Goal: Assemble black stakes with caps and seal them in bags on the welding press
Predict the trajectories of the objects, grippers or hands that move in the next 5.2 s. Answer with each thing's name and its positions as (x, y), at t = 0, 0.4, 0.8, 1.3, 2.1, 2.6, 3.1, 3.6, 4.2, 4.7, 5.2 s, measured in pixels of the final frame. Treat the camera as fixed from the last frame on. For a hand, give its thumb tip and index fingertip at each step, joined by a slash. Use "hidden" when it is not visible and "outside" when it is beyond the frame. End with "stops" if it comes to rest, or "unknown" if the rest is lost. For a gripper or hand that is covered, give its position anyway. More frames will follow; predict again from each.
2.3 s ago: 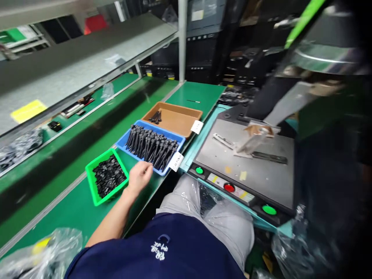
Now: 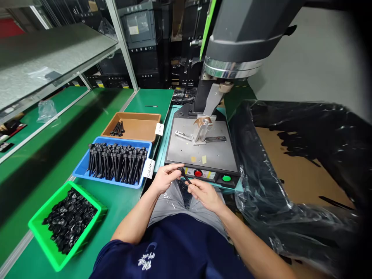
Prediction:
black plastic stake: (187, 179) (196, 191) (210, 146) (205, 128) stops
small black cap: (181, 170) (189, 172) (212, 133) (206, 120) stops
clear plastic film: (181, 200) (181, 200) (181, 200) (181, 200) (181, 200) (181, 200) (206, 193) (224, 202) (231, 181) (209, 160) (201, 141)
left hand: (182, 172)/(184, 166) (190, 174)/(189, 173) (183, 179)/(184, 178) (184, 185)/(185, 185) (178, 184)/(180, 183) (171, 182)/(172, 181) (194, 180)/(194, 176) (192, 171)/(193, 171) (182, 131)/(179, 132) (177, 128)/(174, 128) (179, 117)/(177, 118)
right hand: (189, 185)/(184, 185) (191, 173)/(186, 168) (211, 135)/(214, 131) (205, 120)/(206, 119) (211, 128)/(210, 124) (223, 195)/(223, 192) (213, 187)/(215, 186) (226, 187)/(226, 189) (242, 142)/(243, 140) (227, 124)/(232, 127) (221, 111)/(226, 113)

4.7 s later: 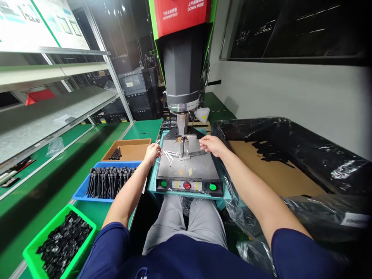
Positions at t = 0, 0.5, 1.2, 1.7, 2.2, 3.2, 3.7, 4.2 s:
clear plastic film: (181, 165) (181, 158) (181, 154) (183, 155) (183, 159) stops
left hand: (161, 147)/(159, 147) (165, 139)/(163, 140) (166, 135)/(164, 136) (167, 136)/(165, 139) (154, 148)/(153, 147) (162, 183)/(158, 178) (163, 183)/(158, 178) (165, 170)/(160, 164)
right hand: (196, 140)/(201, 142) (194, 132)/(198, 133) (194, 131)/(197, 133) (195, 132)/(197, 134) (215, 148)/(215, 148) (214, 187)/(223, 180) (215, 188)/(223, 180) (210, 170)/(214, 166)

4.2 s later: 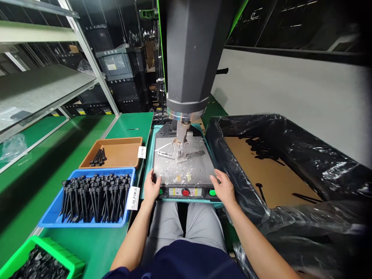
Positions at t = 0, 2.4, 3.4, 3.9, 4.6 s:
black plastic stake: (181, 149) (181, 149) (183, 146) (184, 174) (177, 183)
small black cap: (182, 140) (182, 140) (185, 140) (189, 166) (180, 173)
clear plastic film: (180, 163) (180, 216) (181, 220) stops
left hand: (160, 177)/(154, 169) (157, 205)/(152, 196) (163, 204)/(162, 196) (177, 191)/(177, 181) (177, 194)/(179, 189)
right hand: (211, 176)/(213, 170) (202, 171)/(203, 168) (182, 144)/(183, 140) (186, 170)/(188, 164) (177, 181)/(179, 170)

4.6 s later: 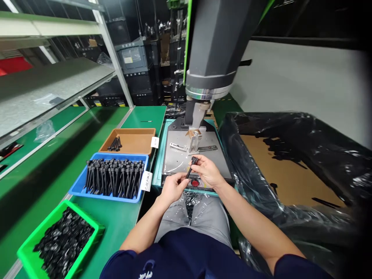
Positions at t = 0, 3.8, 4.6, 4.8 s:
black plastic stake: hidden (249, 190) (195, 201) (189, 197)
small black cap: hidden (176, 173) (185, 181) (186, 181)
left hand: (189, 179)/(191, 176) (177, 175)/(176, 170) (183, 183)/(183, 179) (185, 182)/(184, 178)
right hand: (191, 167)/(193, 158) (230, 189)/(229, 195) (187, 189)/(190, 201) (187, 188)/(190, 199)

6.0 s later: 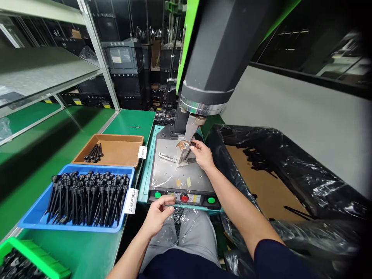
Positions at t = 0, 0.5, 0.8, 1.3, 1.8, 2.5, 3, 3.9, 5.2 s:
clear plastic film: (183, 222) (183, 222) (183, 222) (182, 223) (178, 224) (178, 183) (182, 172) (178, 162) (177, 163)
left hand: (174, 207)/(174, 199) (171, 209)/(172, 204) (170, 209)/(171, 205) (172, 212)/(171, 207) (160, 199)/(160, 197) (156, 170)/(153, 167) (154, 156)/(152, 157) (158, 134)/(154, 133) (161, 136)/(158, 137)
right hand: (191, 146)/(191, 142) (183, 146)/(185, 140) (186, 144)/(184, 143) (185, 144)/(185, 141) (201, 174)/(202, 169) (198, 171)/(202, 172) (206, 155)/(210, 151) (198, 140)/(202, 137) (194, 142)/(198, 140)

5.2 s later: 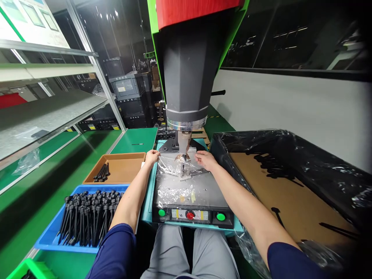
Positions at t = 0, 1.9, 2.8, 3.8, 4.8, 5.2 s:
clear plastic film: (179, 177) (179, 179) (179, 168) (178, 177) stops
left hand: (161, 152)/(158, 153) (163, 163)/(162, 165) (161, 154)/(158, 151) unknown
right hand: (193, 154)/(197, 153) (194, 144)/(199, 141) (194, 145)/(198, 142) (203, 152)/(205, 153) (221, 216)/(226, 204) (221, 216)/(227, 204)

